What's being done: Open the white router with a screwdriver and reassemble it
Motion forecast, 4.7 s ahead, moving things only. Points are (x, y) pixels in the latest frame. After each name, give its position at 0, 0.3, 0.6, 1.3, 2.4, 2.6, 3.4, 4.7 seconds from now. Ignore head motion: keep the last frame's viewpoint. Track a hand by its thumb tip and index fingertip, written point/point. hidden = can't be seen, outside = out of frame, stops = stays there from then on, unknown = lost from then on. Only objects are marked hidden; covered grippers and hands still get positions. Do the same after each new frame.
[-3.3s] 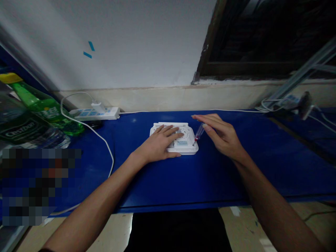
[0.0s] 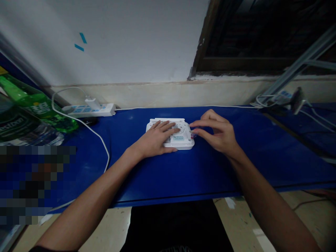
right hand: (193, 130)/(189, 124) (195, 129)/(187, 123) (197, 128)/(186, 120) (192, 133)/(187, 125) (196, 133)/(187, 129) (199, 132)/(193, 136) (199, 132)/(192, 133) (199, 135)/(192, 138)

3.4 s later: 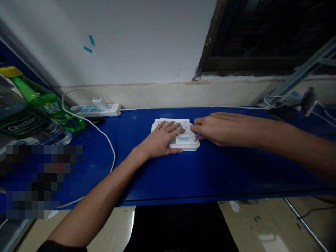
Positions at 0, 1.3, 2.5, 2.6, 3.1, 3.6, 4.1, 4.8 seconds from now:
small clear-handled screwdriver: (200, 136) (197, 136) (199, 134) (200, 133) (199, 115) (193, 119) (194, 120) (197, 121)
left hand: (182, 152)/(185, 130) (181, 152)/(185, 130) (181, 152)/(185, 131) (181, 152)/(185, 131) (185, 152)/(183, 127) (184, 154)/(183, 128) (184, 159)/(184, 130) (185, 159)/(186, 131)
right hand: (205, 132)/(198, 134) (205, 136)/(198, 139) (204, 138)/(198, 140) (204, 138)/(199, 140) (203, 117)/(198, 120) (198, 119)/(189, 121) (191, 118)/(191, 107) (200, 114)/(194, 106)

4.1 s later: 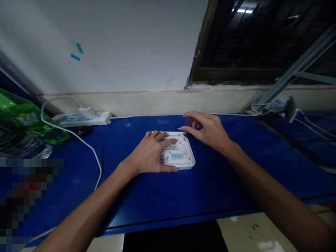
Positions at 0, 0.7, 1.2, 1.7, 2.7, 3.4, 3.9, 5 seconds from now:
right hand: (183, 128)/(183, 117) (191, 124)/(185, 116) (187, 126)/(183, 119) (189, 127)/(183, 119) (189, 128)/(183, 120) (190, 126)/(183, 117) (190, 127)/(181, 118) (185, 129)/(180, 121)

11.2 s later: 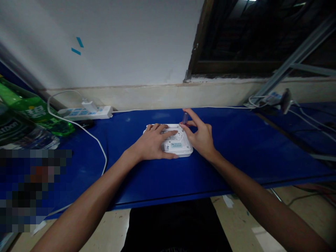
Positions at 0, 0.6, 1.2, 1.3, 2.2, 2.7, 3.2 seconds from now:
white router: (168, 141) (168, 140) (168, 141) (168, 141) (178, 124) (170, 131) (173, 128)
small clear-handled screwdriver: (184, 120) (185, 121) (188, 121) (194, 118) (202, 124) (198, 125) (195, 123)
left hand: (177, 159)/(178, 132) (177, 159)/(177, 132) (176, 160)/(178, 131) (178, 161)/(182, 129) (175, 135)/(168, 94) (157, 149)/(158, 117) (167, 142)/(163, 119)
right hand: (182, 125)/(183, 109) (185, 126)/(182, 112) (185, 125)/(185, 111) (190, 121)/(197, 104) (199, 126)/(196, 123) (197, 126)/(193, 123) (195, 124)/(192, 124)

